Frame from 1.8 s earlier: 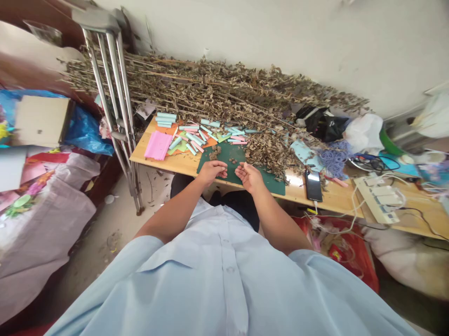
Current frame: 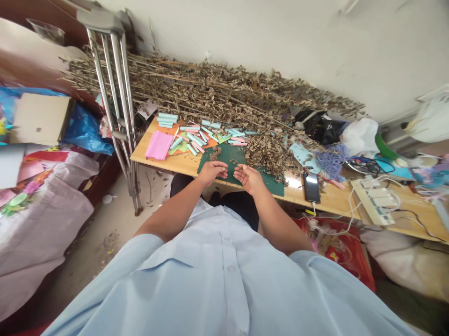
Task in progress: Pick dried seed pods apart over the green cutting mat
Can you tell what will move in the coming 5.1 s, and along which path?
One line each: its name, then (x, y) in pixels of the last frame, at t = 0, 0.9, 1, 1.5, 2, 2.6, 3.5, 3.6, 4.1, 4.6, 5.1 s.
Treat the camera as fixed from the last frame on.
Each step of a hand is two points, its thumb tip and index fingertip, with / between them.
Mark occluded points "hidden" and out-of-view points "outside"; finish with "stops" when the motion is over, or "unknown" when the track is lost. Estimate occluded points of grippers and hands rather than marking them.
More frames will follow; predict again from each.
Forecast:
small dried brown seed pod clump: (234, 161) (234, 161) (234, 161) (234, 161) (234, 161) (234, 161) (234, 161) (235, 161) (226, 167) (226, 166) (232, 165)
right hand: (241, 165)/(240, 166) (240, 168)/(242, 168) (240, 168)/(242, 168) (239, 167)/(239, 167) (238, 168)/(241, 170) (239, 164)/(239, 167) (239, 159)/(233, 156) (240, 158)/(235, 155) (226, 171)/(224, 165) (228, 169)/(224, 165) (234, 167)/(232, 165)

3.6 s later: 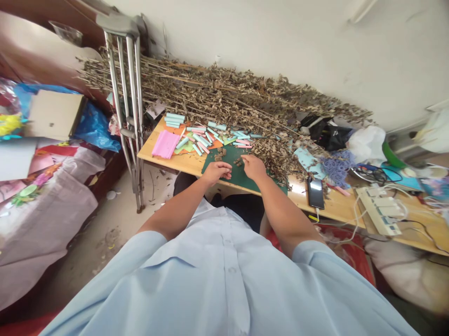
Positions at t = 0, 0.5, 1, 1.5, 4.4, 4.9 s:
small dried brown seed pod clump: (239, 162) (231, 168) (231, 167) (237, 166) hidden hidden
right hand: (245, 160)/(240, 156) (231, 172)/(229, 166) (232, 170)/(229, 166) (238, 169)/(237, 166) unknown

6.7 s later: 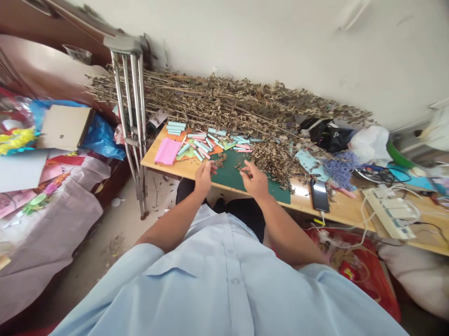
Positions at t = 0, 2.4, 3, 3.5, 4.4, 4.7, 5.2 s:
left hand: (210, 162)/(216, 164) (207, 158)/(205, 165) (209, 159)/(207, 166) stops

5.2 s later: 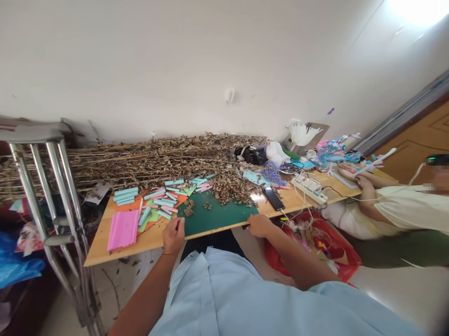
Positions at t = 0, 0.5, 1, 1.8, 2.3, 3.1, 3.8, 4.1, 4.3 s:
small dried brown seed pod piece: hidden hidden hidden hidden (190, 207) (195, 213) (208, 214) stops
left hand: (183, 219)/(184, 220) (184, 220)/(185, 221) (189, 220)/(188, 214) (188, 218)/(191, 213) (191, 220)/(190, 209) (197, 212)/(194, 210) (210, 214)/(205, 212) stops
right hand: (249, 227)/(251, 223) (249, 227)/(253, 226) (246, 227)/(243, 222) (227, 227)/(223, 223) (223, 226)/(218, 223) (221, 223)/(217, 219) (211, 215)/(207, 215) stops

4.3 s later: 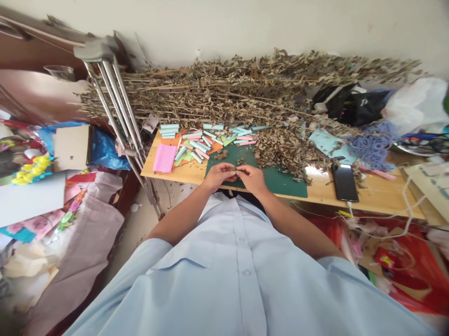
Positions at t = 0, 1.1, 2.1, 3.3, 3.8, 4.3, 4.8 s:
small dried brown seed pod piece: (236, 170) (235, 172) (233, 172) (227, 170) (222, 168) stops
left hand: (237, 173)/(234, 168) (234, 171)/(231, 169) (234, 172)/(232, 170) (229, 168)/(226, 166) (225, 168)/(222, 165) stops
right hand: (237, 172)/(235, 170) (237, 170)/(238, 168) (233, 173)/(234, 172) (244, 168)/(244, 165) (242, 169)/(244, 167) (237, 172)/(237, 171) (238, 173)/(239, 172)

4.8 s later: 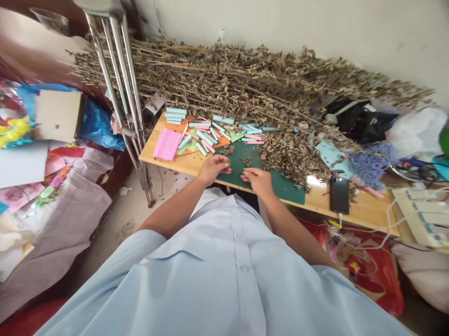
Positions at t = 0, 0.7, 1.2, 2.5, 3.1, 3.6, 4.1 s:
small dried brown seed pod piece: (228, 165) (227, 164) (228, 165) (227, 165) (228, 165) (249, 174) (231, 172)
left hand: (231, 164)/(227, 161) (231, 163)/(227, 160) (231, 164)/(227, 160) (230, 161)/(226, 161) (229, 165)/(229, 162) (231, 177)/(236, 170) (226, 144)/(246, 153)
right hand: (242, 171)/(244, 170) (250, 171)/(249, 167) (251, 168)/(250, 168) (242, 174)/(239, 174) (239, 175)/(234, 176) (247, 173)/(244, 173) (232, 175)/(226, 167)

